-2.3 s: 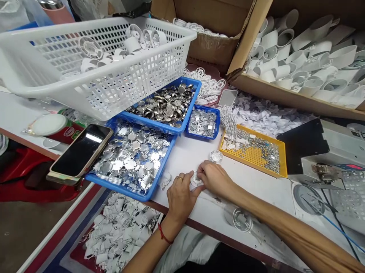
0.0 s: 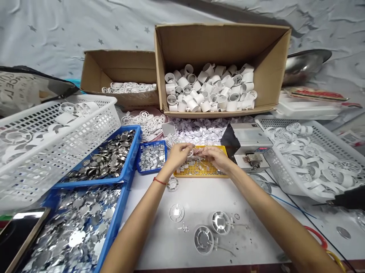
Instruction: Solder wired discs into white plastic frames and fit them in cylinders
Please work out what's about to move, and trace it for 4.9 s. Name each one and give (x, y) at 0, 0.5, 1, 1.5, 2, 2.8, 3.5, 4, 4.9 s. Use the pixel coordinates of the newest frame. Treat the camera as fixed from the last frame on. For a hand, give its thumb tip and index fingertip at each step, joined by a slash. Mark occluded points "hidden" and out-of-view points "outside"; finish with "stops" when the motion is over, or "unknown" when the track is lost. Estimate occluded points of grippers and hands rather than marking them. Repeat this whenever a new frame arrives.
white spoked plastic frame: (187, 152) (190, 161) (186, 163) (185, 172) (182, 168) (197, 190) (189, 215) (189, 225) (182, 249)
white wire with connector: (195, 152) (197, 158) (198, 158) (203, 157) (200, 154) (202, 167) (205, 185) (204, 194) (210, 269)
left hand: (192, 146)/(195, 146) (197, 155)/(194, 162) (195, 151)/(193, 161) (193, 164)/(185, 170) (190, 156)/(189, 160) (208, 169)/(198, 175) (210, 201)/(199, 202) (202, 189)/(202, 189) (178, 236)/(182, 231)
right hand: (201, 153)/(204, 156) (199, 157)/(199, 161) (200, 158)/(197, 161) (219, 140)/(213, 145) (213, 142)/(209, 147) (208, 141)/(202, 145) (227, 119)/(221, 126) (204, 197)/(208, 206) outside

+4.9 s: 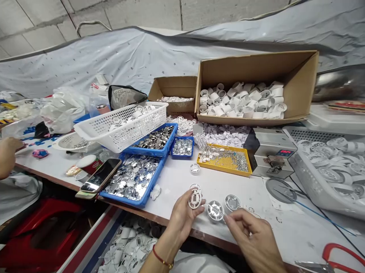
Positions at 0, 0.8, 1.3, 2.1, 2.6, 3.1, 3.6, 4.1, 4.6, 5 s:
white spoked plastic frame: (195, 199) (207, 201) (197, 189) (210, 201) (206, 238) (208, 183) (200, 192) (199, 200) (201, 201) (202, 198)
white wire with connector: (214, 211) (212, 206) (208, 198) (216, 203) (225, 239) (220, 193) (212, 196) (214, 203) stops
left hand: (194, 189)/(196, 189) (209, 204)/(209, 190) (198, 189)/(200, 183) (214, 205)/(211, 189) (223, 241)/(224, 235) (213, 185)/(213, 176) (205, 191)/(204, 183) (204, 200)/(203, 191) (204, 201)/(204, 191) (207, 198)/(206, 190)
right hand: (224, 215)/(226, 229) (212, 202)/(216, 216) (219, 214)/(208, 216) (212, 202)/(213, 205) (230, 241)/(216, 241) (222, 204)/(226, 207) (217, 203)/(219, 204) (217, 204)/(218, 205) (219, 205)/(218, 205) (218, 208)/(218, 209)

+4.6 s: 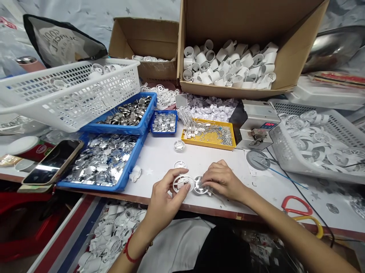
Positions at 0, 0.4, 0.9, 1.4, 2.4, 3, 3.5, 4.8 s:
white spoked plastic frame: (183, 184) (185, 180) (194, 182) (198, 179) (205, 186) (204, 185) (200, 188) (191, 177)
white spoked plastic frame: (180, 165) (180, 165) (180, 165) (180, 165) (180, 165) (180, 165) (180, 165) (183, 141)
white plastic cylinder: (200, 185) (200, 185) (200, 185) (200, 185) (200, 185) (204, 189) (199, 190) (191, 178)
white wire with connector: (198, 184) (198, 184) (213, 193) (215, 191) (224, 198) hidden hidden hidden
left hand: (186, 183)/(186, 172) (190, 180)/(189, 171) (201, 181)/(199, 173) (205, 178)/(202, 171) (210, 204)/(203, 168) (201, 193)/(202, 175) (198, 196)/(201, 177) (187, 137)/(185, 137)
right hand: (202, 183)/(201, 184) (201, 186)/(201, 187) (214, 194)/(216, 187) (223, 197)/(215, 192) (223, 207)/(224, 186) (199, 186)/(206, 178) (200, 195)/(201, 182) (199, 136)/(198, 140)

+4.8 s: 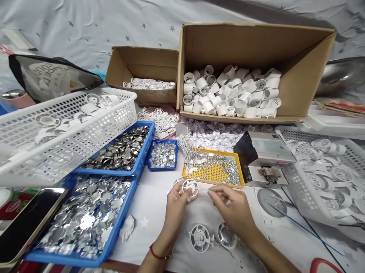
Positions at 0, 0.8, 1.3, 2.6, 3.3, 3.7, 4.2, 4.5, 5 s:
white spoked plastic frame: (190, 189) (192, 200) (190, 201) (222, 254) (228, 230) (227, 236) (232, 240) (237, 237) (238, 235)
white wire with connector: (205, 191) (205, 214) (203, 221) (246, 260) (247, 238) (247, 247) (260, 253) (259, 253) (252, 251)
left hand: (194, 187)/(191, 181) (197, 204)/(191, 188) (194, 203)/(192, 192) (234, 251)/(236, 242) (234, 228)/(235, 214) (231, 234)/(232, 218) (242, 246)/(236, 229) (246, 241)/(241, 226) (239, 235)/(239, 222)
right hand: (210, 191)/(209, 194) (215, 216)/(214, 226) (209, 224)/(201, 217) (240, 241)/(227, 237) (238, 227)/(238, 228) (236, 230)/(235, 232) (246, 244)/(243, 233) (244, 242)/(243, 234) (270, 268)/(246, 242)

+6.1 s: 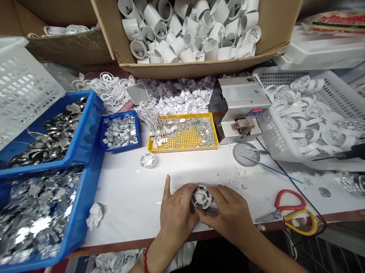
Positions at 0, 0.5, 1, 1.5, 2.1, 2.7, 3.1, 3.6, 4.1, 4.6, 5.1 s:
white spoked plastic frame: hidden hidden (175, 196) (175, 196) (175, 196) (175, 196) (175, 196) (175, 196) (175, 196) (172, 200) (188, 193)
white spoked plastic frame: (201, 197) (201, 194) (210, 185) (215, 182) (214, 181) (213, 181) (213, 182) (213, 185) (211, 181) (215, 186) (215, 186)
white plastic cylinder: hidden hidden (175, 197) (175, 197) (175, 197) (175, 197) (175, 197) (175, 197) (175, 197) (173, 201) (188, 196)
white plastic cylinder: (202, 201) (201, 198) (209, 186) (214, 184) (213, 185) (212, 183) (211, 186) (212, 188) (210, 184) (214, 186) (214, 186)
orange electric screwdriver: (357, 154) outside outside (314, 103) (274, 155) (297, 77) (279, 155) (277, 160) (255, 167) (299, 98) (233, 152)
left hand: (192, 203)/(200, 186) (196, 199)/(201, 185) (212, 192)/(211, 179) (217, 186)/(213, 173) (217, 188)/(215, 177) (214, 186)/(211, 178) (215, 188)/(213, 179) (215, 189)/(214, 180) (213, 188)/(210, 174) (184, 198)/(168, 186) (191, 199)/(185, 189)

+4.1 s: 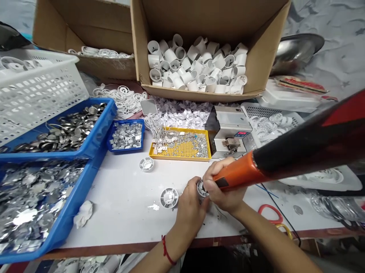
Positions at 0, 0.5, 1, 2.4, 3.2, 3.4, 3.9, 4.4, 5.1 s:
white spoked plastic frame: (169, 198) (167, 200) (181, 196) (179, 193) (180, 195) (180, 197) (178, 195) (180, 193) (182, 192)
white plastic cylinder: (169, 199) (167, 202) (181, 200) (179, 196) (179, 200) (178, 201) (177, 198) (179, 195) (182, 194)
orange electric screwdriver: (238, 173) (267, 126) (223, 158) (224, 168) (221, 161) (216, 165) (213, 168) (325, 69) (325, 69)
thin blue stick: (266, 190) (266, 190) (266, 190) (266, 190) (266, 190) (266, 190) (266, 190) (252, 181) (255, 184)
left hand: (204, 194)/(202, 181) (178, 199)/(165, 186) (184, 201)/(179, 191) (182, 198)/(178, 189) (183, 200)/(180, 189) (184, 201)/(180, 190) (182, 202)/(177, 189) (184, 201)/(178, 187) (186, 202)/(185, 198)
right hand: (202, 182)/(214, 177) (242, 127)/(250, 135) (180, 174)/(194, 169) (200, 164)/(213, 160) (171, 186)/(187, 180) (164, 189)/(178, 184) (173, 183)/(185, 180) (249, 184)/(255, 170) (258, 187)/(250, 186)

